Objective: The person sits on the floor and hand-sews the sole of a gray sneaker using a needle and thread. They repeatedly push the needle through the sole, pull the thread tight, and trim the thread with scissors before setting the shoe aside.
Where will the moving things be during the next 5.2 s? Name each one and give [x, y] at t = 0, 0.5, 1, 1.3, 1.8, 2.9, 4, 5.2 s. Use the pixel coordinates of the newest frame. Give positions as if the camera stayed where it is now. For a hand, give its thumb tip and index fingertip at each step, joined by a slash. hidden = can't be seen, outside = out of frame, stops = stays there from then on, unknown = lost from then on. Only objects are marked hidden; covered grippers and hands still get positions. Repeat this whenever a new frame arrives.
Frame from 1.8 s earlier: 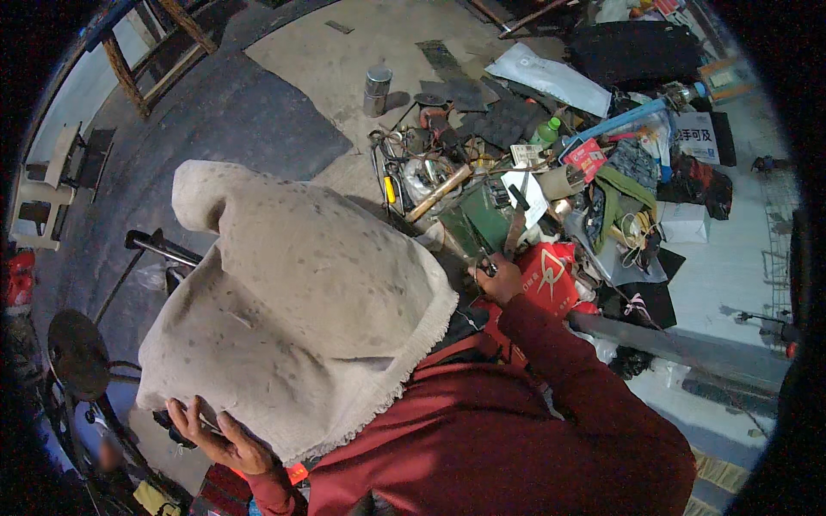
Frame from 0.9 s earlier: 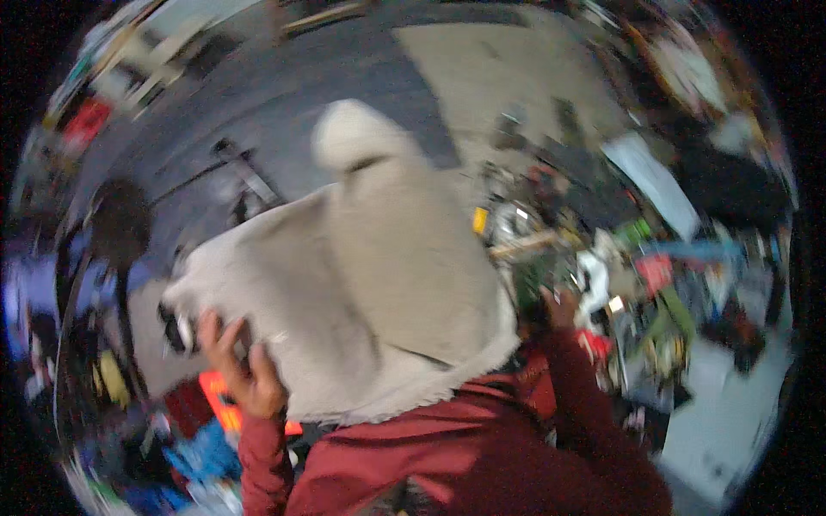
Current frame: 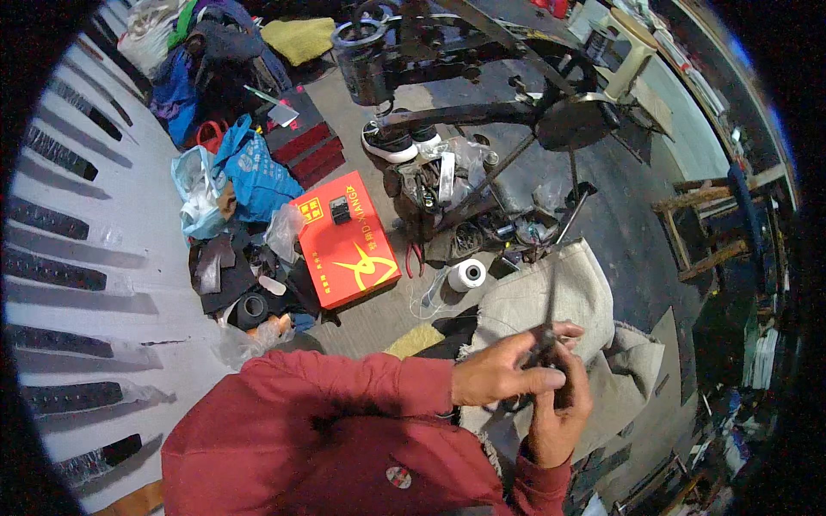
black-handled scissors: [543, 343] [401, 255] [354, 248] [366, 241] stops
beige canvas cloth: [568, 348] [568, 348] [568, 348] [568, 348] [568, 348] [568, 348] [523, 301] [523, 279]
metal sewing awl: [549, 355] [552, 350] [545, 353] [547, 345] [541, 354] [356, 242] [345, 249] [345, 249]
left hand: [559, 379]/[577, 330] [413, 258]/[423, 255] [361, 242]/[355, 241] [405, 270]/[406, 260] [522, 370]/[534, 343] [366, 244]/[366, 233] [576, 412]/[607, 401] [536, 401]/[524, 372]
right hand: [543, 374]/[555, 346] [546, 358]/[552, 337] [535, 359]/[537, 339] [533, 351]/[536, 329] [528, 353]/[538, 332] [523, 462]/[525, 464] [521, 426]/[529, 391] [593, 323]/[601, 302]

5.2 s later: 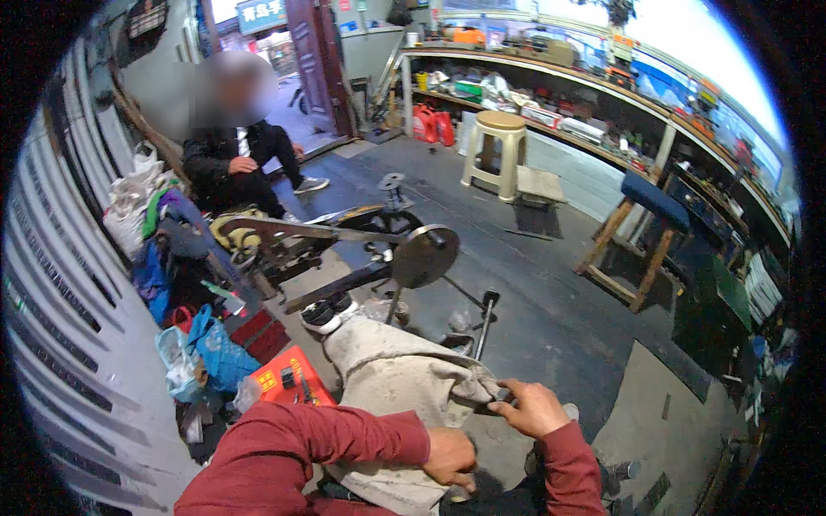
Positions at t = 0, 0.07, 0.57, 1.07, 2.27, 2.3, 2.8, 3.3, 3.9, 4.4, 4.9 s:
beige canvas cloth: [407, 393] [403, 393] [302, 402] [229, 476] [231, 435] stops
left hand: [470, 487]/[454, 467] [477, 481]/[460, 465] [316, 418]/[297, 415] [231, 502]/[220, 494] [594, 347]/[599, 329] [593, 347]/[598, 329] [577, 324]/[582, 321] [583, 349]/[589, 344] [576, 352]/[584, 343] stops
right hand: [492, 406]/[501, 386] [495, 406]/[506, 386] [494, 406]/[504, 386] [504, 412]/[512, 391] [594, 355]/[602, 339] [594, 355]/[601, 340] [564, 332]/[569, 319] unknown

